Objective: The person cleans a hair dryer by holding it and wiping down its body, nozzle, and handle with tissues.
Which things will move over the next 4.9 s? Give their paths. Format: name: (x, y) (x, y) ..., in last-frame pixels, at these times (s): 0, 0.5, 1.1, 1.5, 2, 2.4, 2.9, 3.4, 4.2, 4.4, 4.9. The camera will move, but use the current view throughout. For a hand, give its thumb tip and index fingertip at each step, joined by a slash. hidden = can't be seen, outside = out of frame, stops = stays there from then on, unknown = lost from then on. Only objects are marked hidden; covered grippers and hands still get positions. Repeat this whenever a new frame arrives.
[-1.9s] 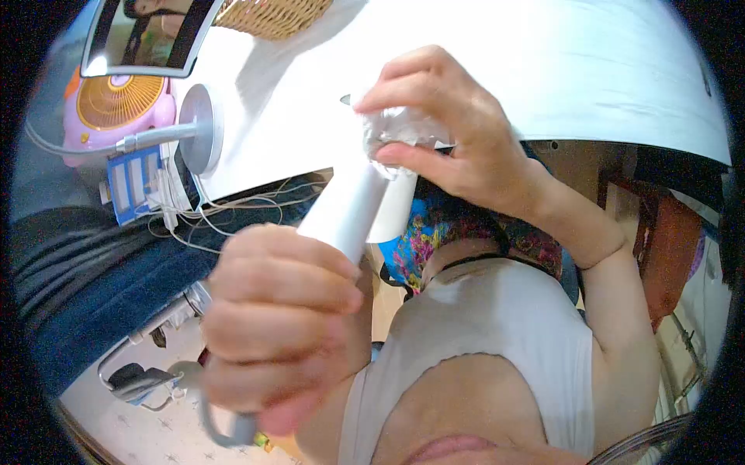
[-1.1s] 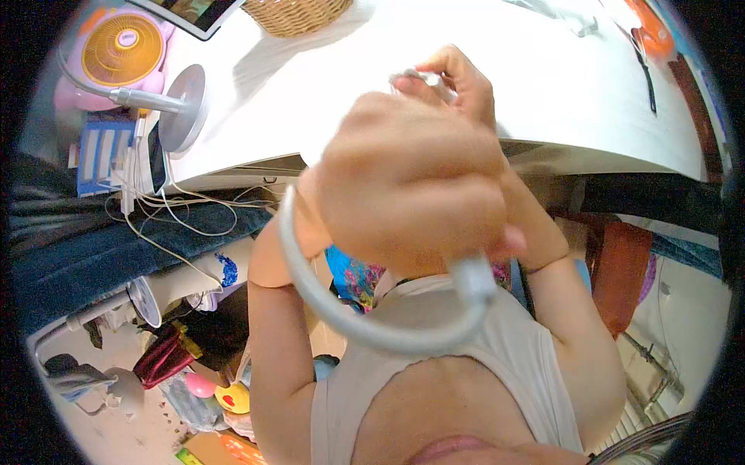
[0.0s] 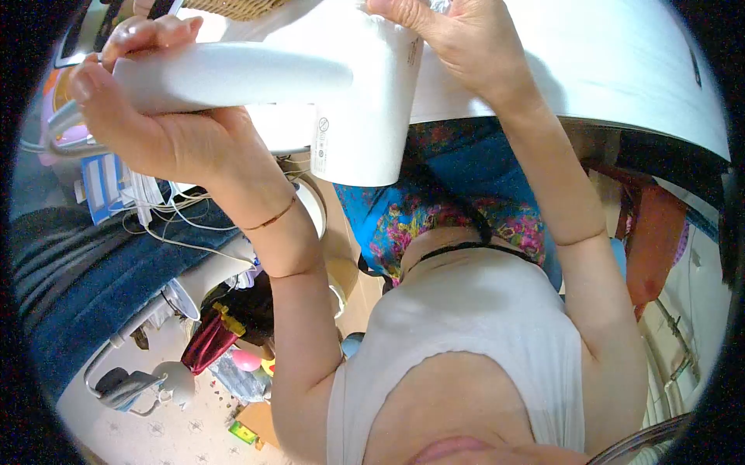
white hair dryer: (326, 79) (315, 92) (288, 101) (313, 89) (311, 92) (308, 88) (323, 84) (318, 82) (322, 85) (327, 49) (221, 142)
crumpled white tissue: (425, 7) (361, 50) (356, 85) outside outside (357, 83) outside outside (373, 57) outside outside
left hand: (75, 94)/(113, 53) (197, 83)/(226, 62) (214, 62)/(242, 50) (210, 94)/(232, 67) (208, 98)/(227, 66) (206, 92)/(229, 69) (203, 97)/(228, 69) (205, 88)/(226, 67) (208, 84)/(233, 74) (223, 71)/(230, 57) (99, 302)/(117, 262)
right hand: (367, 1)/outside (346, 43)/(344, 30) (364, 116)/(353, 99) outside outside (367, 76)/(333, 77) outside outside (393, 52)/(372, 51) outside outside

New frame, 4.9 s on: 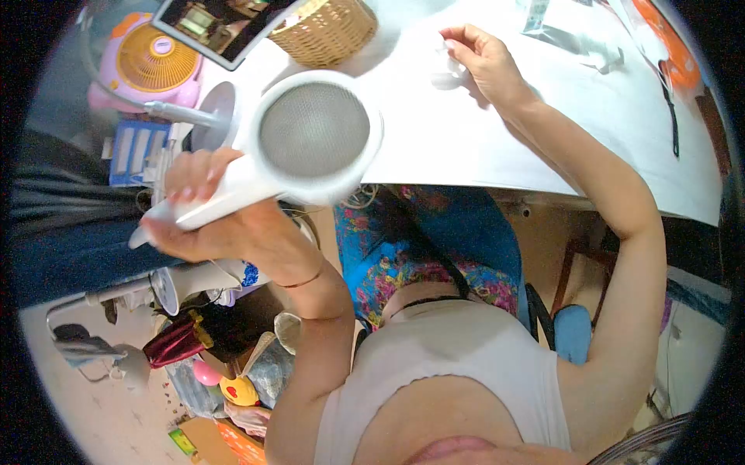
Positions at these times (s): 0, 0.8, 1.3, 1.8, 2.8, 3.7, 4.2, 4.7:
white hair dryer: (285, 157) (356, 126) (388, 113) (358, 98) (358, 159) (429, 118) (424, 121) (411, 103)
crumpled white tissue: (448, 63) (451, 53) (460, 49) (411, 98) (372, 126) (411, 127) (433, 129) (410, 119)
left hand: (139, 229)/(170, 208) (294, 333)/(269, 208) (428, 244)/(400, 180) (389, 192)/(375, 177) (415, 164)/(384, 137) (265, 255)/(271, 232) (197, 134)/(218, 108) (220, 130)/(207, 114)
right hand: (444, 42)/(434, 38) (448, 41)/(432, 38) (462, 38)/(454, 33) (435, 92)/(418, 84) (408, 137)/(372, 107) (444, 125)/(416, 92) (442, 122)/(415, 93) (434, 108)/(399, 91)

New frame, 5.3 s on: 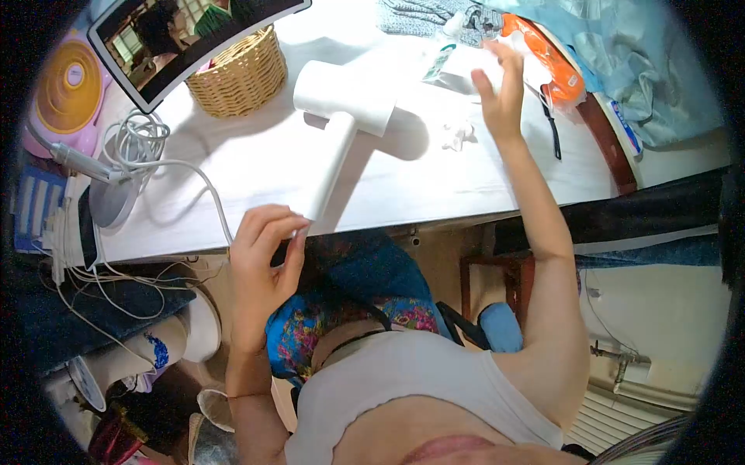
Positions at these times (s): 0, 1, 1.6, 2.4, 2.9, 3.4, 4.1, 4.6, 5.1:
white hair dryer: (340, 122) (341, 124) (341, 123) (341, 123) (341, 123) (335, 135) (334, 137) (336, 132) (325, 121)
crumpled white tissue: (458, 135) (458, 135) (458, 135) (458, 135) (448, 131) (338, 140) (312, 139) (363, 155) (342, 109)
small clear spray bottle with teal label: (443, 50) (402, 110) (377, 154) (448, 54) (459, 47) stops
left hand: (297, 232)/(302, 221) (330, 195)/(338, 152) (299, 184)/(247, 142) (293, 182)/(262, 137) (324, 185)/(304, 148) (332, 201)/(303, 176) (325, 208)/(297, 191) (351, 197)/(368, 162) (327, 148)/(342, 127)
right hand: (465, 69)/(486, 45) (396, 123)/(380, 74) (367, 166)/(339, 126) (440, 14)/outside (445, 113)/(445, 99) (370, 143)/(348, 109) (337, 158)/(324, 146) (361, 139)/(364, 61) (360, 129)/(364, 59)

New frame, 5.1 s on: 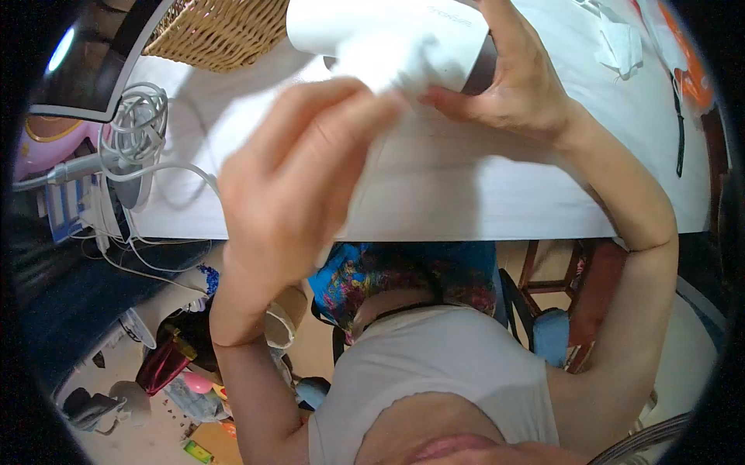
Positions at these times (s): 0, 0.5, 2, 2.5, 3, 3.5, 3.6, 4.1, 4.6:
white hair dryer: (378, 56) (372, 98) (383, 106) (401, 107) (428, 122) (438, 103) (441, 100) (455, 85) (461, 74)
crumpled white tissue: (384, 67) (363, 105) (355, 135) (372, 92) (368, 100) (309, 132) (283, 130) (254, 142) (242, 161)
left hand: (361, 138)/(385, 105) (331, 143)/(353, 127) (338, 147)/(353, 116) (347, 112)/(361, 93) (347, 118)/(365, 98) (327, 140)/(331, 127) (321, 127)/(323, 114) (332, 92)/(305, 79) (336, 105)/(327, 95)
right hand: (429, 89)/outside (430, 99)/outside (425, 89)/outside (430, 102)/(423, 2) (429, 96)/(422, 3) (420, 118)/outside (410, 120)/outside (429, 120)/outside (432, 116)/outside

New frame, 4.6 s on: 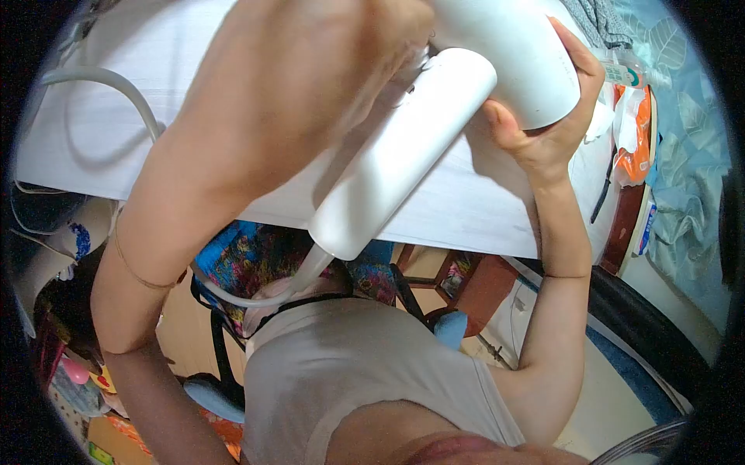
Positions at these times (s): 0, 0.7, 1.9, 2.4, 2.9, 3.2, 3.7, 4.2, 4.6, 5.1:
white hair dryer: (462, 79) (471, 77) (477, 68) (491, 76) (481, 80) (483, 77) (459, 66) (470, 65) (491, 74) (480, 76)
crumpled white tissue: (424, 51) (450, 50) (406, 88) (458, 51) (405, 67) (432, 70) (434, 48) (386, 48) (504, 62) (502, 80)
left hand: (422, 54)/(422, 36) (446, 39)/(454, 27) (407, 61)/(407, 46) (434, 50)/(445, 46) (384, 64)/(412, 56) (409, 58)/(436, 52) (423, 42)/(451, 36) (384, 45)/(410, 38) (492, 54)/(519, 60) (464, 72)/(513, 80)
right hand: (472, 117)/(557, 32) (484, 103)/(564, 29) (490, 88)/(567, 27) (483, 94)/(564, 19) (480, 102)/(562, 26) (480, 96)/(563, 22) (480, 82)/(549, 16) (500, 85)/(583, 40) (503, 89)/(575, 34) (497, 88)/(563, 34)

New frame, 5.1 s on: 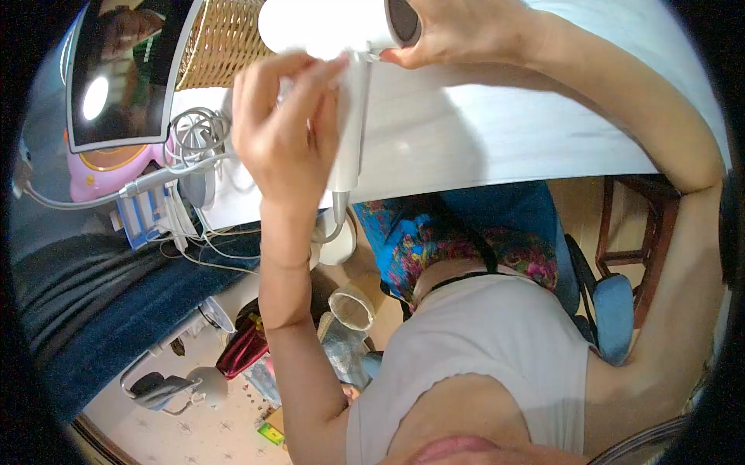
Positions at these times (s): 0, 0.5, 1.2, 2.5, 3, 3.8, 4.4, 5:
white hair dryer: (353, 60) (335, 47) (331, 53) (331, 59) (331, 62) (329, 60) (332, 65) (331, 67)
crumpled white tissue: (349, 55) (361, 57) (349, 27) (374, 16) (374, 31) outside outside (348, 7)
left hand: (327, 79)/(336, 57) (376, 103)/(391, 84) (353, 103)/(321, 66) (354, 109)/(324, 69) (356, 106)/(320, 68) (354, 109)/(330, 68) (356, 114)/(327, 71) (355, 115)/(327, 71)
right hand: (389, 43)/outside (390, 54)/outside (348, 26)/(342, 15) (375, 20)/(374, 5) (379, 35)/(375, 27) outside outside (363, 21)/(356, 7)

